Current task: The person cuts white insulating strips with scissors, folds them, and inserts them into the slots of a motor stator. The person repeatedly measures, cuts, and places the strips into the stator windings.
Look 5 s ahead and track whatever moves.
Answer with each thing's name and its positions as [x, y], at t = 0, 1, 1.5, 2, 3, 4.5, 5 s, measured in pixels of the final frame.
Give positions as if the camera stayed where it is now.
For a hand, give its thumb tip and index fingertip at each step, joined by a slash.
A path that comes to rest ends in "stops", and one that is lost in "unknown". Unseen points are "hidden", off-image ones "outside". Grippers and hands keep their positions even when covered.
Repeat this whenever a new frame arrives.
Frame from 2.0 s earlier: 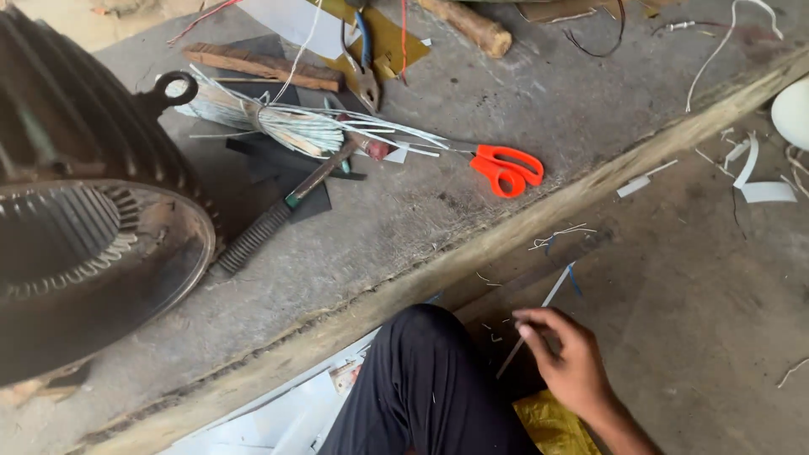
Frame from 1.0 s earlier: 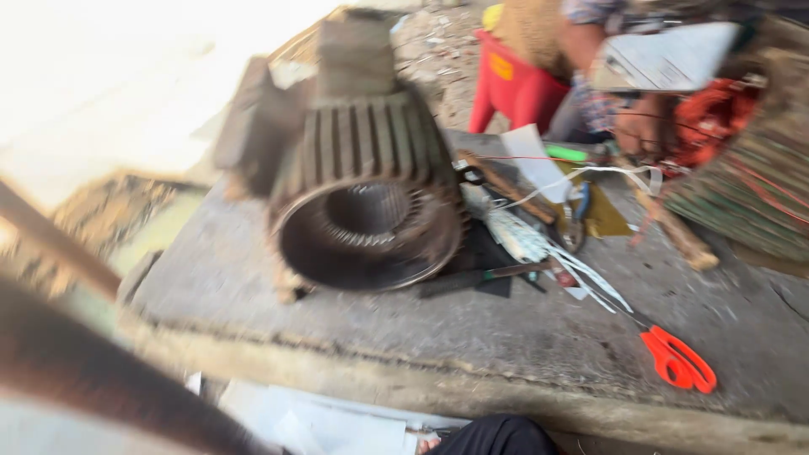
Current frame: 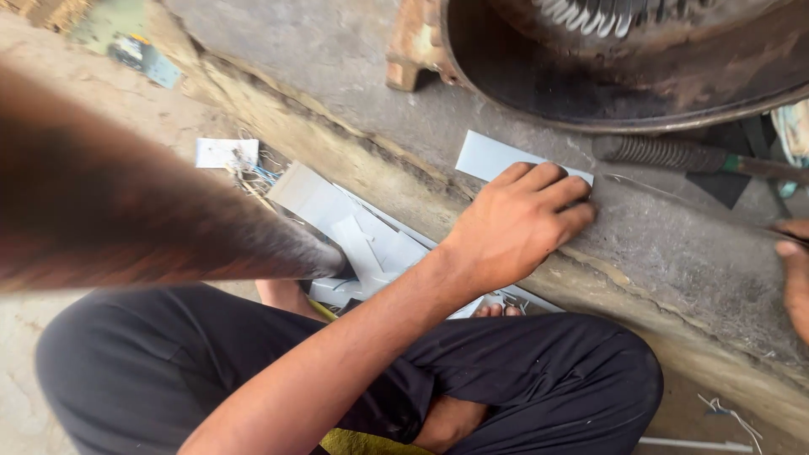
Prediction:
white insulating strip: [521, 166] [539, 177] [542, 178] [540, 179] [544, 174] [534, 171] [605, 210]
long flat metal blade: [752, 225] [738, 242] [742, 257] [723, 239] [747, 302] outside outside
left hand: [559, 232]/[580, 212] [540, 268]/[602, 217] [535, 272]/[604, 223] [525, 259]/[598, 224] [526, 239]/[574, 217] [544, 265]/[567, 247] [597, 296]/[622, 266]
right hand: [761, 248]/[761, 240] [674, 206]/[678, 193] [620, 215]/[626, 196] [633, 193]/[628, 185] [627, 226]/[615, 211] [659, 206]/[664, 197] [662, 207]/[664, 200]

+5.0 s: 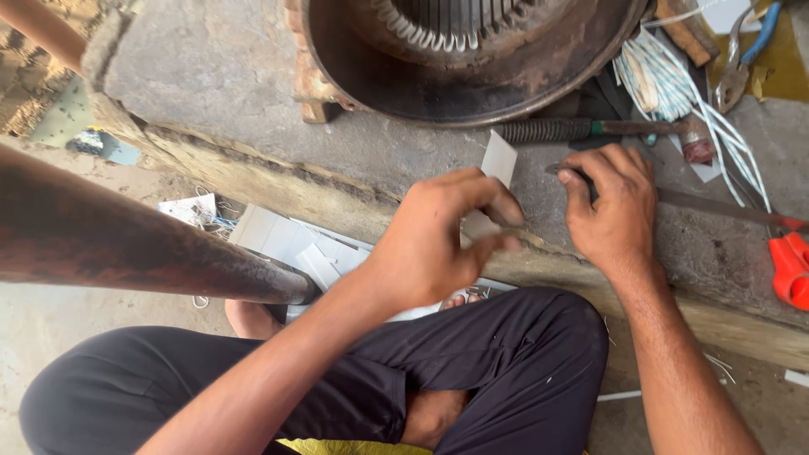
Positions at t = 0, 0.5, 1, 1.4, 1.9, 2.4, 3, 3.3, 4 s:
white insulating strip: [492, 181] [474, 183] [483, 171] [458, 173] [463, 174] [471, 177] [473, 176] [481, 169] [476, 175]
long flat metal blade: [689, 202] [684, 200] [686, 201] [681, 200] [657, 191] [649, 183] [649, 196] [657, 213] [658, 183]
left hand: [506, 252]/[515, 222] [429, 186]/[467, 165] [456, 172]/[468, 117] [522, 222]/[517, 165] [510, 234]/[523, 185] [502, 228]/[529, 186] [511, 230]/[514, 187] [517, 229]/[520, 185] [502, 235]/[530, 204]
right hand: [566, 174]/[567, 168] [567, 174]/[568, 167] [567, 173]/[570, 165] [570, 174]/[572, 169] [541, 172]/[540, 161] [542, 168]/[532, 156] [555, 188]/[539, 177] [557, 198]/[548, 185] [545, 161]/[541, 151]

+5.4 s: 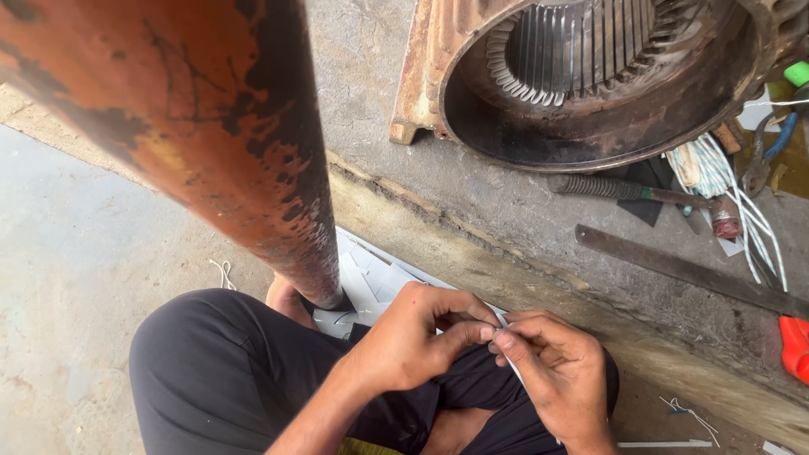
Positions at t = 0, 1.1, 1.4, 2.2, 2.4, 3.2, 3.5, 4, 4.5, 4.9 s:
white insulating strip: [516, 364] [551, 422] [559, 437] [504, 244] [505, 245] [516, 226] [519, 223] [564, 286] [544, 378] [526, 376]
left hand: [491, 334]/[496, 326] [510, 404]/[516, 378] [517, 433]/[529, 403] [547, 229]/[552, 222] [543, 247]/[555, 234] [538, 265]/[554, 236] [539, 262]/[559, 236] [576, 293]/[570, 287] [546, 331]/[551, 329] [528, 366]/[528, 352]
right hand: [501, 336]/[498, 331] [531, 436]/[551, 384] [534, 417]/[551, 372] [578, 261]/[588, 231] [598, 254]/[589, 238] [588, 246]/[576, 239] [586, 261]/[584, 256] [591, 271]/[592, 249] [593, 335]/[575, 333] [566, 350]/[555, 342]

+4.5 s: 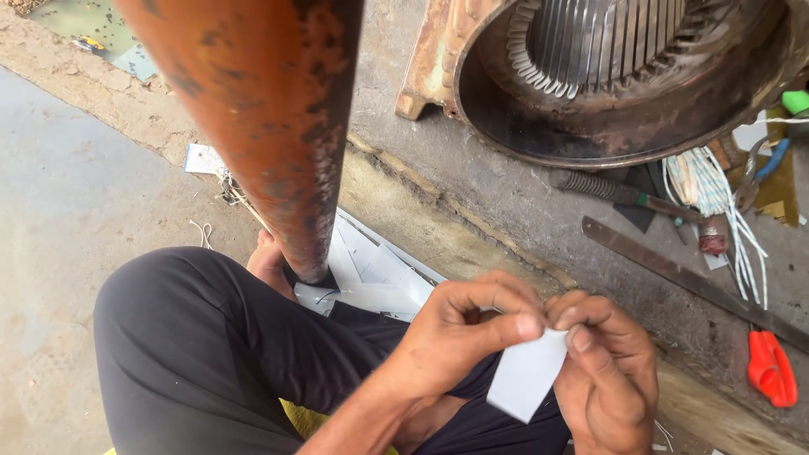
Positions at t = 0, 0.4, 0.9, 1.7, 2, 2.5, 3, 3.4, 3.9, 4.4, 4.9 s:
white insulating strip: [528, 372] [510, 368] [510, 373] [552, 389] [550, 393] [536, 385] [541, 381] [549, 339] [595, 127] [592, 130] [596, 123]
left hand: [537, 325]/[542, 324] [517, 358]/[517, 344] [502, 346]/[506, 337] [543, 368]/[559, 336] [538, 371]/[548, 361] [513, 356]/[522, 346] [509, 343]/[527, 320] [513, 313]/[526, 289] [523, 234]/[527, 186] [554, 151]/[583, 88] [555, 147]/[582, 73]
right hand: [580, 334]/[562, 330] [551, 346]/[541, 337] [541, 360]/[532, 353] [557, 378]/[577, 362] [556, 381]/[593, 343] [515, 397]/[539, 342] [523, 385]/[553, 351] [539, 335]/[563, 301] [586, 115]/[602, 89] [584, 113]/[598, 93] [589, 109]/[598, 102]

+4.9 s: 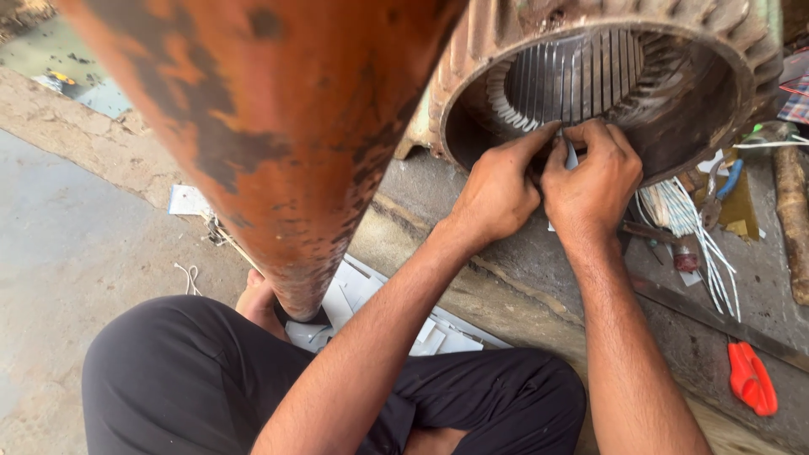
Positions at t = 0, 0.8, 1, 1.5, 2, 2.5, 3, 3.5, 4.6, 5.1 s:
white insulating strip: [570, 155] [566, 152] [562, 135] [565, 145] [571, 164] [567, 127] [559, 134] [554, 129] [557, 114] [557, 107]
left hand: [535, 179]/[555, 112] [539, 168]/[564, 101] [539, 162]/[561, 103] [515, 154]/[532, 104] [517, 152]/[532, 107] [531, 155]/[542, 115] [522, 166]/[558, 98] [509, 168]/[548, 98] [521, 160]/[544, 98] [547, 132]/[550, 104]
right hand: [563, 143]/[570, 136] [551, 173]/[569, 179] [555, 157]/[568, 160] [560, 171]/[574, 166] [551, 158]/[571, 156] [564, 140]/[567, 154] [564, 158]/[574, 151] [559, 155]/[571, 149] [562, 142]/[568, 138] [563, 141]/[568, 139]

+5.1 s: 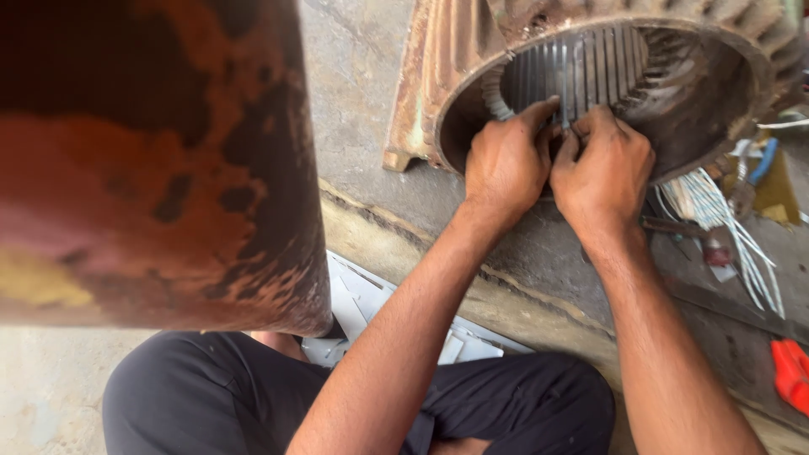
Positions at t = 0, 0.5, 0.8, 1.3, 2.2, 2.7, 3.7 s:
white insulating strip: [564, 101] [564, 100] [563, 93] [547, 101] [528, 111] [528, 115] hidden
left hand: [555, 128]/[556, 98] [554, 127]/[556, 97] [537, 137]/[558, 89] [532, 79]/[539, 51] [512, 74]/[526, 56] [513, 63]/[525, 42] [541, 143]/[551, 75]
right hand: [573, 136]/[579, 134] [573, 145]/[578, 140] [594, 218]/[595, 204] [586, 249]/[592, 241] [576, 253]/[585, 241] [572, 253]/[582, 238] [577, 242]/[589, 229]

